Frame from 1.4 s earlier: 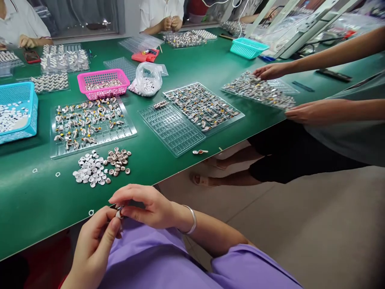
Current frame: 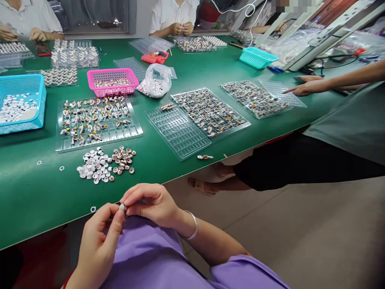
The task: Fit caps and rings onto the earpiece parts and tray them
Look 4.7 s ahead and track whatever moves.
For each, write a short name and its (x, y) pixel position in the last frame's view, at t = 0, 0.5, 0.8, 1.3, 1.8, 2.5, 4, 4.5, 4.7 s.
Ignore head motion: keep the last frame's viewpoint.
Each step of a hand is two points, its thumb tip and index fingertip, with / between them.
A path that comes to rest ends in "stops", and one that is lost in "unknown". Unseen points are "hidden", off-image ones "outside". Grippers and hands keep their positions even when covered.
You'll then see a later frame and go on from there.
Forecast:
left hand: (124, 212)/(126, 222) (126, 214)/(129, 226) (125, 217)/(130, 229) (124, 217)/(129, 230) (126, 217)/(129, 232) (128, 218)/(132, 231) (128, 215)/(132, 232) (126, 216)/(130, 231) (127, 217)/(131, 229)
right hand: (126, 216)/(126, 208) (127, 215)/(129, 208) (127, 218)/(131, 209) (127, 218)/(130, 213) (129, 216)/(129, 214) (130, 217)/(132, 213) (129, 217)/(135, 209) (128, 218)/(131, 211) (128, 217)/(131, 211)

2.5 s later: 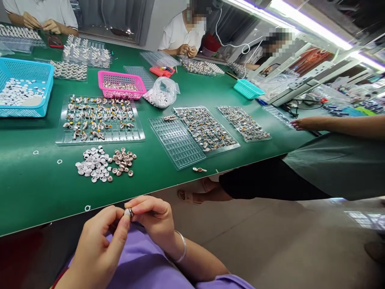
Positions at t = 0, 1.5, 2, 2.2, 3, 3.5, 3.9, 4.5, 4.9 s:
right hand: (131, 217)/(135, 213) (130, 218)/(136, 210) (128, 218)/(132, 212) (128, 218)/(132, 212) (129, 216)/(131, 213) (131, 218)/(131, 217) (131, 219)/(130, 216) (135, 225)/(131, 223) (138, 223)/(136, 217)

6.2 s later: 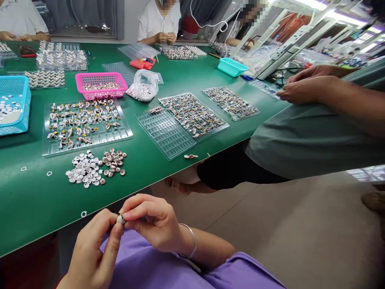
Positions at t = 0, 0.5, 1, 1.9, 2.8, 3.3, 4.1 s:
white earpiece with metallic ring: (120, 220) (120, 221) (122, 221) (128, 231) (138, 250) (133, 239) (134, 244)
left hand: (120, 226)/(125, 236) (119, 227)/(125, 239) (122, 226)/(125, 239) (129, 235)/(132, 249) (125, 246)/(139, 262) (121, 235)/(129, 249) (121, 242)/(129, 259)
right hand: (125, 227)/(124, 225) (125, 227)/(124, 227) (127, 227)/(128, 228) (132, 239)/(139, 232) (141, 263)/(144, 261) (134, 251)/(134, 248) (129, 261)/(140, 255)

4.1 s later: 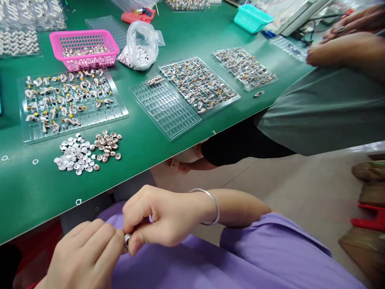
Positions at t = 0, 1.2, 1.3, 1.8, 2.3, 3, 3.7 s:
white earpiece with metallic ring: (127, 240) (122, 225) (120, 225) (115, 226) (115, 226) (123, 232) (123, 233)
left hand: (112, 240)/(123, 254) (122, 231)/(120, 256) (122, 230)/(121, 255) (118, 231)/(117, 261) (117, 232)/(118, 257) (121, 239)/(124, 258) (124, 235)/(123, 259)
right hand: (120, 266)/(134, 251) (124, 238)/(124, 222) (125, 238)/(123, 220) (123, 235)/(114, 222) (123, 234)/(112, 222) (124, 239)/(126, 233) (124, 240)/(127, 236)

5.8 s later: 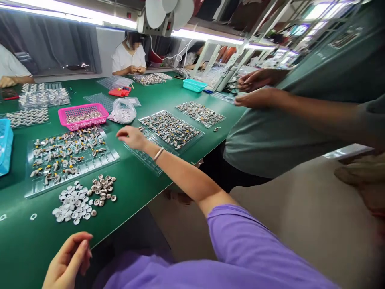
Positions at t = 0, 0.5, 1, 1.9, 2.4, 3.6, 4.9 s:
white stemmed earpiece with yellow tab: (73, 171) (71, 170) (80, 171) (109, 236) (108, 236) (114, 236) (129, 231)
left hand: (90, 243)/(90, 240) (84, 252)/(86, 249) (85, 239)/(82, 232) (106, 247)/(103, 237) (98, 252)/(94, 246) (100, 253)/(92, 242) (80, 237)/(84, 238)
right hand: (119, 139)/(115, 138) (71, 174)/(68, 172) (80, 177)/(72, 175) (107, 259)/(105, 228) (105, 246)/(107, 235) (108, 246)/(113, 243) (122, 247)/(126, 242)

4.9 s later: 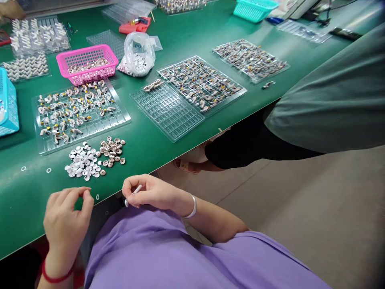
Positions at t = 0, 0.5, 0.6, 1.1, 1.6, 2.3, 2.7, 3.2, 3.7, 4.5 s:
white stemmed earpiece with yellow tab: (132, 194) (136, 185) (134, 184) (127, 198) (130, 196) (128, 198) (129, 197) (130, 199) (132, 196) (127, 200)
small white round cap: hidden (95, 174) (95, 175) (110, 194) (117, 201) (118, 203) (120, 206) (120, 209) (118, 206) (116, 209)
left hand: (87, 191)/(91, 192) (95, 171)/(96, 172) (97, 173)/(96, 175) (110, 197)/(114, 189) (118, 206)/(117, 197) (119, 208)/(118, 200) (119, 211)/(120, 202) (119, 212)/(123, 203) (117, 210)/(118, 203) (119, 212)/(116, 203)
right hand: (126, 205)/(130, 201) (129, 191)/(135, 189) (126, 190)/(133, 188) (124, 203)/(124, 202) (125, 202)/(128, 202) (122, 203)/(128, 203) (121, 206)/(127, 202) (123, 207)/(127, 204) (125, 204)/(131, 203) (118, 211)/(125, 204)

